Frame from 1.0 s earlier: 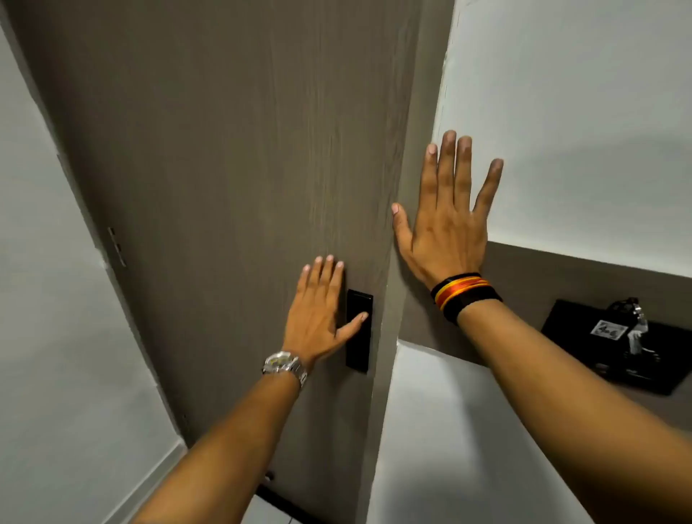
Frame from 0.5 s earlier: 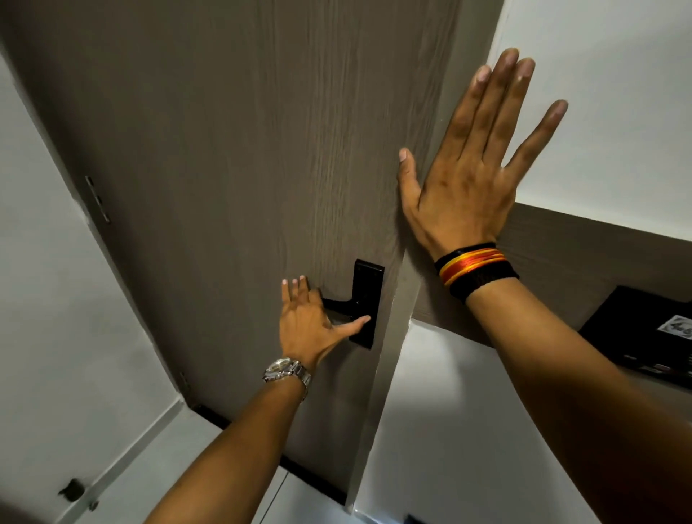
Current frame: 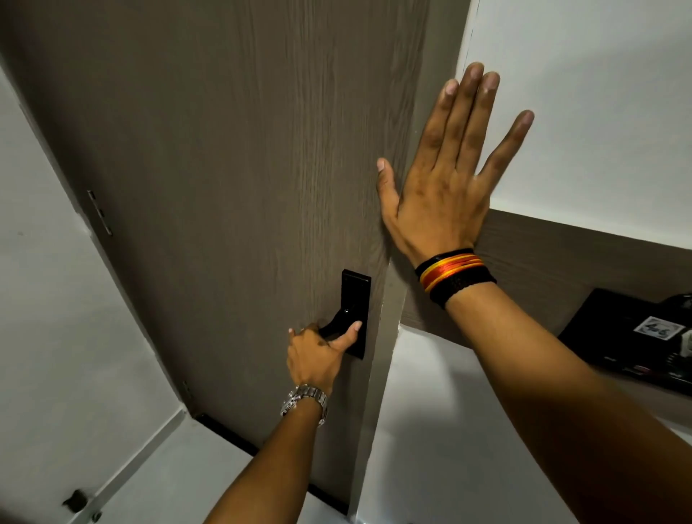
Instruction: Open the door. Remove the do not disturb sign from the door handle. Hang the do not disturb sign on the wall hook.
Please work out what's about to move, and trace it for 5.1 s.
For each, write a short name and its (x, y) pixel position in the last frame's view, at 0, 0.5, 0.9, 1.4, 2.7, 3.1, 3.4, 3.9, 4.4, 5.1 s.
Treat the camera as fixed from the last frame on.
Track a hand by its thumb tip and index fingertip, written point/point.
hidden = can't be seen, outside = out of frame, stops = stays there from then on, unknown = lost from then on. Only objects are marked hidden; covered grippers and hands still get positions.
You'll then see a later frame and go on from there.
brown wooden door with black lever handle: (243, 216) (232, 240) (209, 266) (128, 314) outside (82, 303) (130, 287) (196, 263) (229, 228) (236, 207)
white do not disturb sign: hidden hidden hidden (253, 482) (196, 496) (239, 355) (268, 309) (438, 272) (501, 249) (498, 242)
left hand: (358, 322)/(328, 355) (333, 350)/(303, 358) (277, 396)/(252, 385) (172, 461)/(155, 400) outside (119, 516)/(113, 439) (182, 460)/(169, 449) (295, 389)/(260, 403) (356, 329)/(319, 354) (371, 312)/(334, 339)
right hand: (385, 149)/(460, 81) (403, 147)/(459, 80) (399, 197)/(431, 129) (261, 459)/(257, 415) (179, 431)/(166, 396) (238, 340)/(249, 346) (243, 310)/(277, 327) (400, 219)/(455, 240) (456, 202)/(512, 228) (455, 199)/(508, 222)

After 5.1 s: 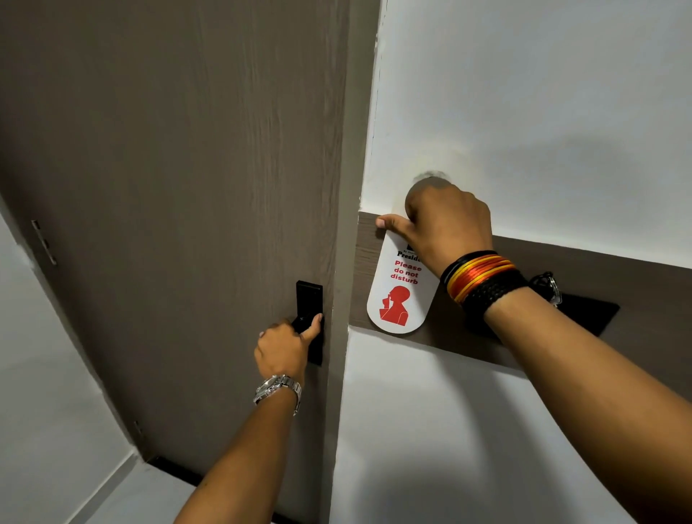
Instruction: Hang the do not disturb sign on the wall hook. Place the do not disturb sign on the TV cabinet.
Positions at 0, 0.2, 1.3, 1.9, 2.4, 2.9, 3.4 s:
brown wooden door with black lever handle: (195, 227) (200, 224) (163, 232) stops
white do not disturb sign: (413, 245) (411, 246) (412, 251) (500, 267) outside outside outside
left hand: (324, 317)/(292, 347) (324, 315)/(294, 345) (378, 247)/(379, 242) (448, 265)/(452, 272) outside outside outside
right hand: (377, 213)/(418, 229) (376, 212)/(419, 230) (375, 213)/(417, 224) (545, 299)/(543, 290) outside outside outside

